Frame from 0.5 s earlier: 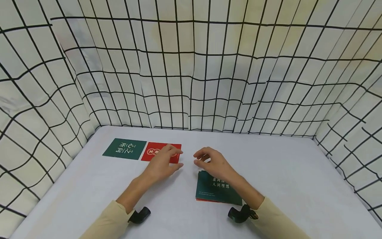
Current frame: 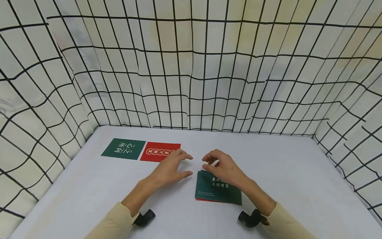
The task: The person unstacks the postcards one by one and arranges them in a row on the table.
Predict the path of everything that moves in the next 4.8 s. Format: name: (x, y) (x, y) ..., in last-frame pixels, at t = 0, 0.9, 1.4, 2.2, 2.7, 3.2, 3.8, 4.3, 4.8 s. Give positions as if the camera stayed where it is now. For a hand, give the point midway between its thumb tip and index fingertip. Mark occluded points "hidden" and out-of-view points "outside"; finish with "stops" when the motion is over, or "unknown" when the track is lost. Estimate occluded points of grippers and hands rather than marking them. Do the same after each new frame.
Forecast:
green postcard with two short rows of text: (218, 187) (218, 187) (218, 187) (218, 187) (218, 186) (218, 185) (216, 178) (213, 171) (210, 164)
left hand: (185, 167) (193, 176) (194, 178) (197, 183) (197, 183) (197, 182) (200, 178) (196, 171) (193, 164)
right hand: (196, 163) (203, 171) (205, 177) (207, 191) (207, 189) (207, 186) (205, 181) (206, 176) (205, 169)

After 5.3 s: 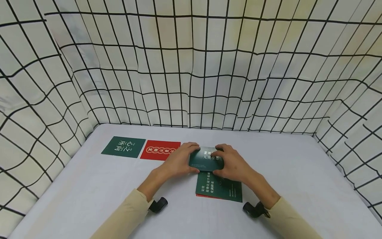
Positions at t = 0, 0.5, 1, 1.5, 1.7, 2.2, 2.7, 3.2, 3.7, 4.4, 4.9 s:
green postcard with two short rows of text: (208, 159) (205, 156) (203, 153) (202, 151) (201, 151) (198, 153) stops
left hand: (192, 159) (191, 156) (189, 154) (186, 150) (185, 150) (182, 151) (181, 152) (181, 153) (181, 153) (186, 154) (195, 161)
right hand: (204, 164) (201, 160) (201, 158) (199, 156) (199, 156) (195, 157) (194, 157) (193, 157) (194, 157) (203, 156) (209, 159)

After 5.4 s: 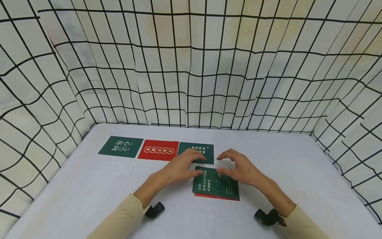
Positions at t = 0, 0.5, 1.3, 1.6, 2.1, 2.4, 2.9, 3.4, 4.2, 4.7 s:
green postcard with three text lines and a drawing: (216, 183) (216, 183) (216, 183) (216, 183) (216, 184) (216, 184) (217, 181) (219, 176) (220, 164) (224, 160)
left hand: (197, 166) (198, 172) (201, 183) (201, 184) (201, 184) (202, 184) (203, 181) (205, 177) (205, 165) (205, 161)
right hand: (210, 165) (211, 173) (211, 186) (211, 186) (211, 186) (211, 187) (214, 185) (215, 181) (220, 168) (224, 163)

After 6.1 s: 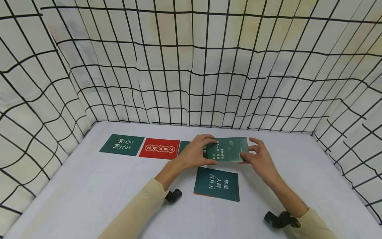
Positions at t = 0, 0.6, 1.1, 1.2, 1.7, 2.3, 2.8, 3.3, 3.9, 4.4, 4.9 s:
green postcard with three text lines and a drawing: (227, 149) (232, 146) (234, 147) (234, 147) (234, 150) (233, 153) stops
right hand: (237, 145) (240, 144) (242, 146) (242, 146) (242, 150) (240, 154) (240, 154) (241, 155) (240, 156) (237, 155) (230, 159)

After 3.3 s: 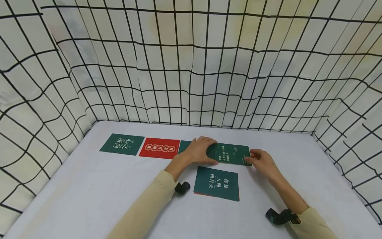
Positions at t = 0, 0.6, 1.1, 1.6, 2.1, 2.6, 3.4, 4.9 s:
left hand: (210, 151) (211, 152) (213, 152) (211, 157) (211, 167) (209, 172) (206, 177) (207, 183)
right hand: (241, 154) (240, 156) (237, 155) (230, 158) (224, 166) (219, 175) (216, 182) (217, 184)

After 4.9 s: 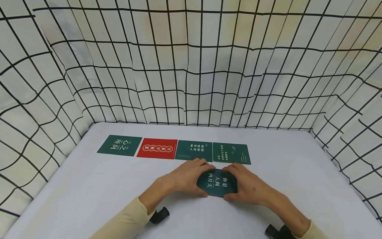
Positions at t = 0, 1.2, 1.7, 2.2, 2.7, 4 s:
teal-green postcard with three short lines of large text: (216, 182) (220, 173) (223, 166) (226, 161) (228, 157) (236, 151)
left hand: (204, 182) (208, 172) (210, 166) (211, 163) (213, 160) (213, 154)
right hand: (215, 183) (220, 175) (227, 165) (236, 158) (236, 156) (247, 150)

